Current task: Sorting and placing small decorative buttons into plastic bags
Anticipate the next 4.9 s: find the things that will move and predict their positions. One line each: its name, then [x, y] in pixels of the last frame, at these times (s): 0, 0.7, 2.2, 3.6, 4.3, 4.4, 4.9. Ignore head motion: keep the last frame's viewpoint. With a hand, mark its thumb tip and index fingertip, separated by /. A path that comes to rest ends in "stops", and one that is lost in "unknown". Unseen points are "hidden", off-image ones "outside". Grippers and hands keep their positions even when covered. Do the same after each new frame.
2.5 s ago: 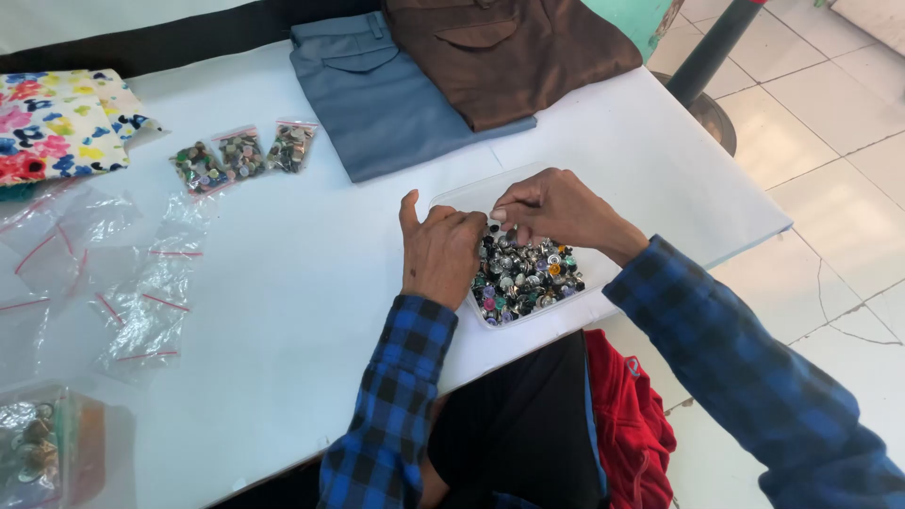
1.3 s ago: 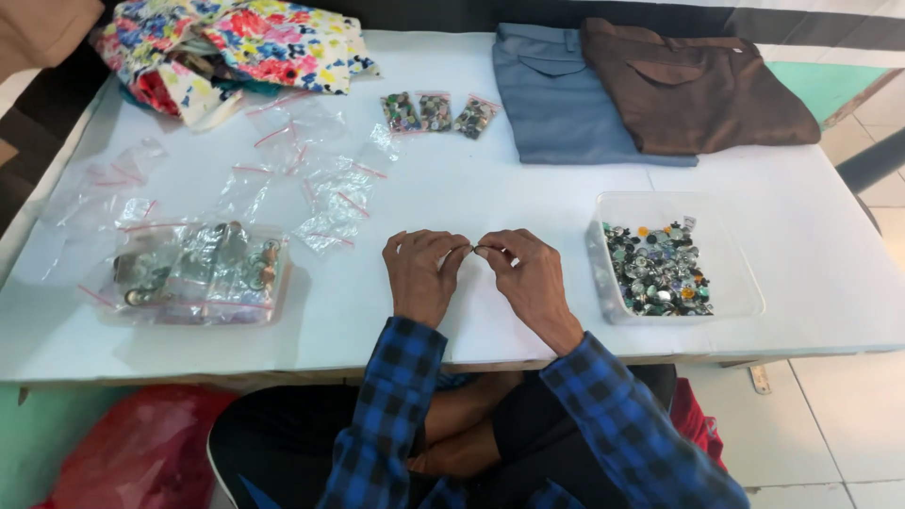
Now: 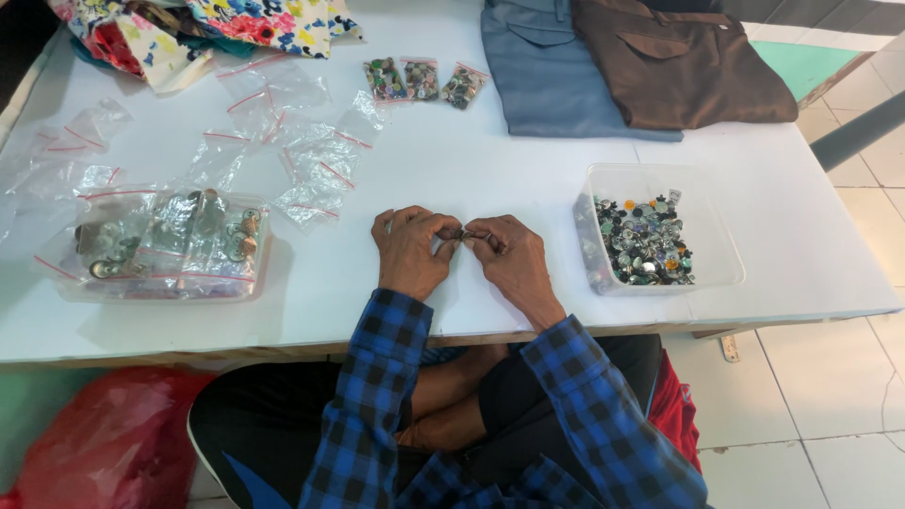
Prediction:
left hand: [453, 245]/[458, 230] [523, 228]/[529, 215] [614, 216]/[623, 216] [622, 209]/[625, 210] [455, 247]/[455, 240] stops
right hand: [476, 242]/[468, 227] [643, 222]/[633, 213] [650, 223]/[639, 220] [660, 191]/[651, 184] [485, 246]/[475, 237] [484, 249]/[477, 234] [475, 251]/[474, 228]

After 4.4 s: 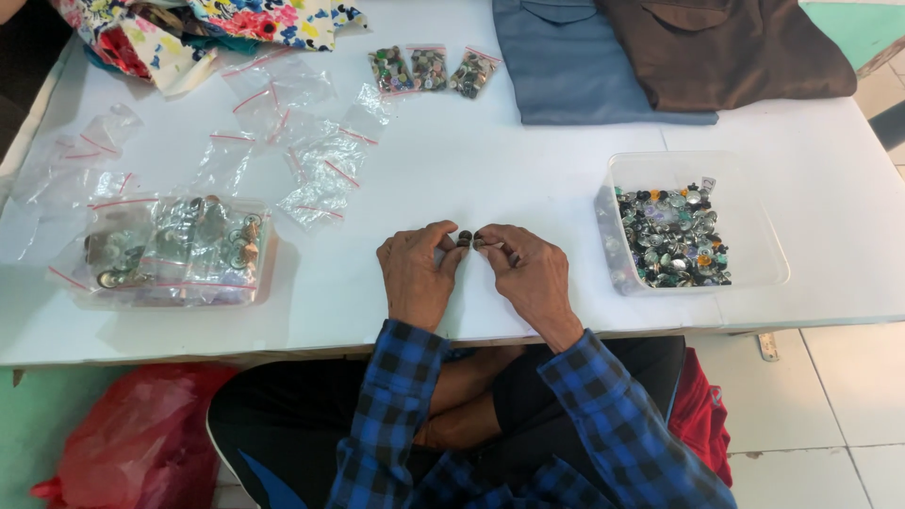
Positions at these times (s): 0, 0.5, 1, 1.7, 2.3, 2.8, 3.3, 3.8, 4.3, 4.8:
round brown button: [462, 243] [464, 241] [464, 241] [470, 241] [472, 236] [482, 238] [493, 240] stops
round brown button: [478, 243] [480, 245] [479, 243] [484, 246] [486, 245] [491, 248] stops
left hand: [462, 249]/[457, 230] [459, 249]/[462, 233] [462, 251]/[465, 235] [464, 251]/[470, 230] [463, 250]/[468, 227] [540, 246]/[543, 227] [662, 213]/[672, 199] [676, 201]/[681, 198] [660, 205]/[667, 202] [658, 206]/[664, 207]
right hand: [491, 250]/[482, 234] [481, 253]/[480, 228] [481, 252]/[472, 228] [484, 257]/[482, 230] [484, 250]/[481, 220] [700, 231]/[673, 225] [710, 205]/[700, 214] [698, 245]/[681, 243] [731, 236]/[695, 230] [753, 235]/[718, 241]

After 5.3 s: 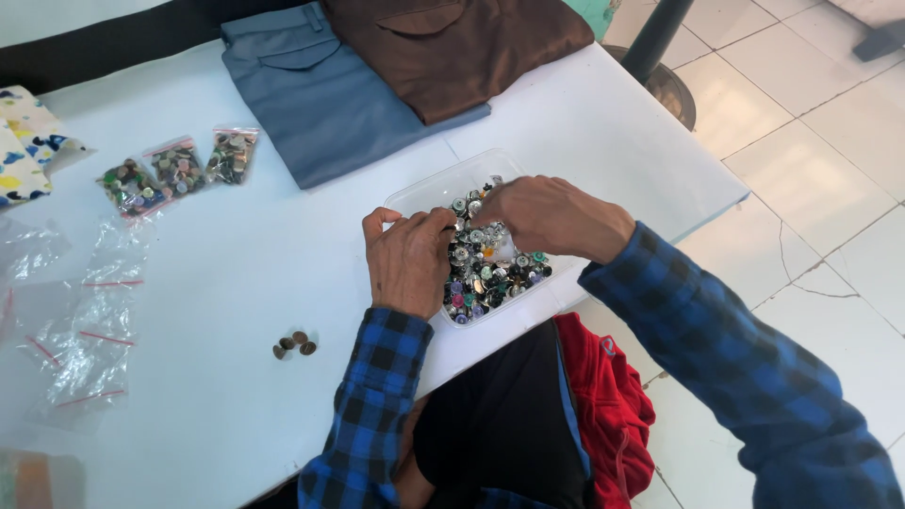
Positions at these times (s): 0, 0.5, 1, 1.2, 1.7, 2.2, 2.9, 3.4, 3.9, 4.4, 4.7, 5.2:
left hand: [448, 233]/[452, 234] [448, 233]/[452, 230] [449, 233]/[452, 229] [446, 234]/[450, 230] [448, 234]/[450, 230] [449, 234]/[450, 230] [448, 237]/[449, 232] [447, 237]/[449, 235] [449, 234]/[451, 233] [446, 232]/[448, 229] [439, 219]/[438, 217] [440, 225]/[440, 225]
right hand: [517, 222]/[480, 231] [494, 241]/[487, 240] [494, 239]/[487, 240] [494, 225]/[489, 235] [532, 216]/[514, 216] [514, 260]/[500, 284] [529, 220]/[495, 231] [520, 224]/[488, 225] [515, 225]/[489, 224] [489, 245]/[480, 245] [452, 276]/[446, 269] [499, 231]/[493, 230]

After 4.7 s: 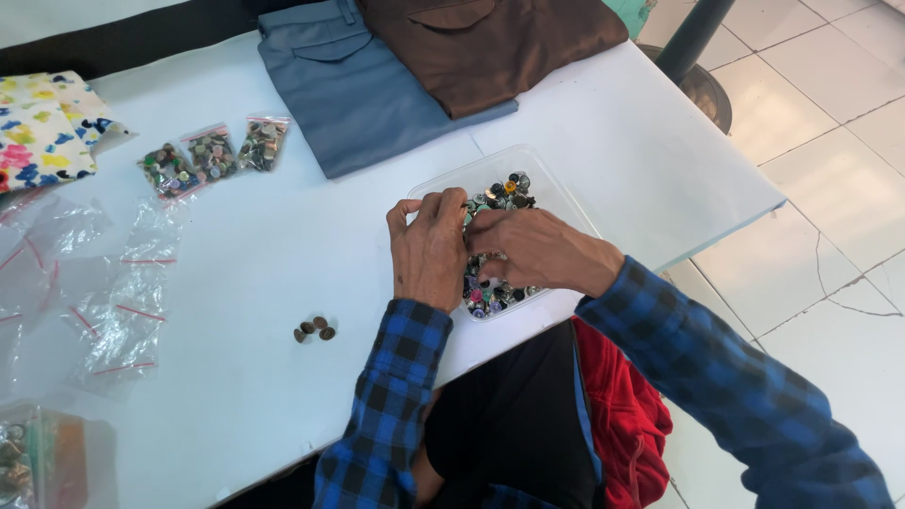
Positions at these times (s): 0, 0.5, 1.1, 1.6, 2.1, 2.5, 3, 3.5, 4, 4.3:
left hand: [462, 212]/[462, 210] [463, 218]/[463, 218] [464, 219]/[465, 218] [473, 227]/[477, 224] [391, 278]/[391, 284] [293, 365]/[288, 364] [305, 357]/[288, 345] [307, 354]/[289, 338] [362, 329]/[358, 310] [449, 246]/[446, 242]
right hand: [474, 269]/[468, 262] [522, 226]/[516, 225] [507, 243]/[493, 239] [497, 218]/[480, 217] [410, 269]/[392, 268] [325, 346]/[310, 347] [320, 346]/[308, 333] [324, 341]/[312, 316] [483, 259]/[464, 252] [477, 273]/[454, 256]

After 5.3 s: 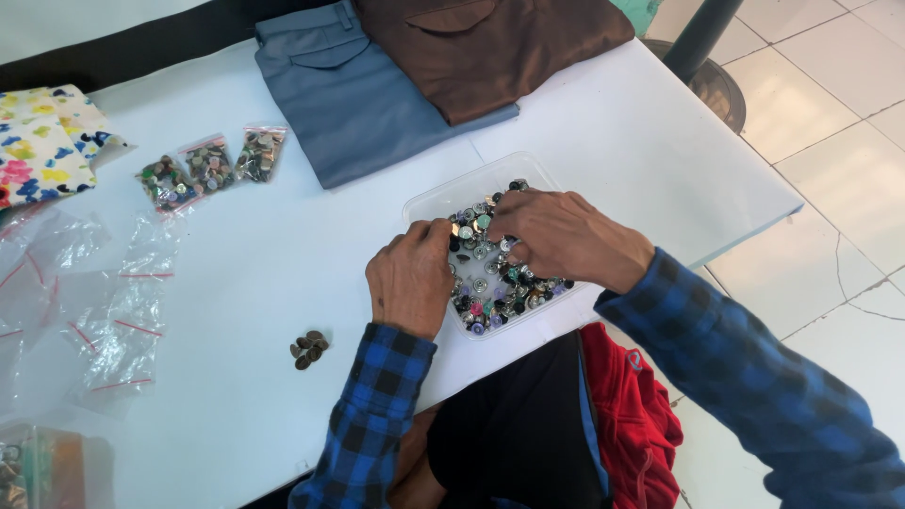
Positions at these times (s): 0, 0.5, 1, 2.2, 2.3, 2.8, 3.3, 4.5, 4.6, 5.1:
left hand: [440, 248]/[448, 236] [441, 242]/[442, 230] [461, 243]/[465, 226] [445, 235]/[453, 218] [441, 233]/[446, 217] [435, 230]/[437, 225] [434, 233]/[434, 231] [304, 370]/[295, 362] [307, 372]/[293, 363] [306, 373]/[288, 359]
right hand: [509, 253]/[498, 247] [492, 255]/[481, 257] [489, 242]/[473, 228] [476, 241]/[460, 244] [481, 245]/[465, 250] [474, 264]/[458, 267] [472, 241]/[452, 250] [325, 359]/[303, 359] [328, 364]/[307, 355] [329, 364]/[310, 339]

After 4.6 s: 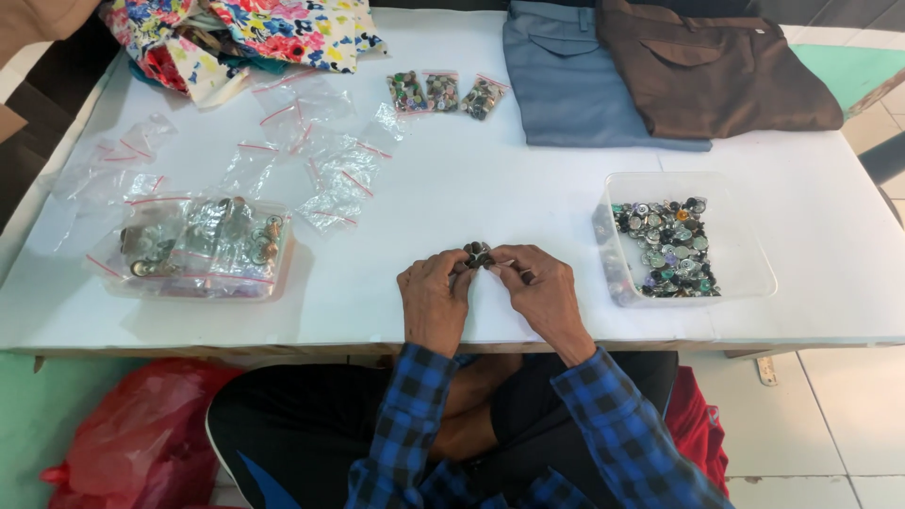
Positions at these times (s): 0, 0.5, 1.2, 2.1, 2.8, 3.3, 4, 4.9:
small clear zip bag: [341, 197] [341, 197] [341, 197] [342, 208] [365, 190] [418, 187] [425, 216] [443, 233]
left hand: [471, 272]/[467, 260] [469, 273]/[463, 255] [455, 269]/[446, 248] [354, 239]/[346, 212] [369, 212]/[303, 188] [391, 214]/[386, 209] [434, 210]/[426, 210] [429, 233]/[427, 232]
right hand: [502, 269]/[491, 254] [500, 271]/[495, 245] [487, 260]/[491, 237] [359, 225]/[345, 203] [378, 196]/[369, 194] [423, 189]/[416, 191] [444, 228]/[439, 188] [475, 240]/[452, 245]

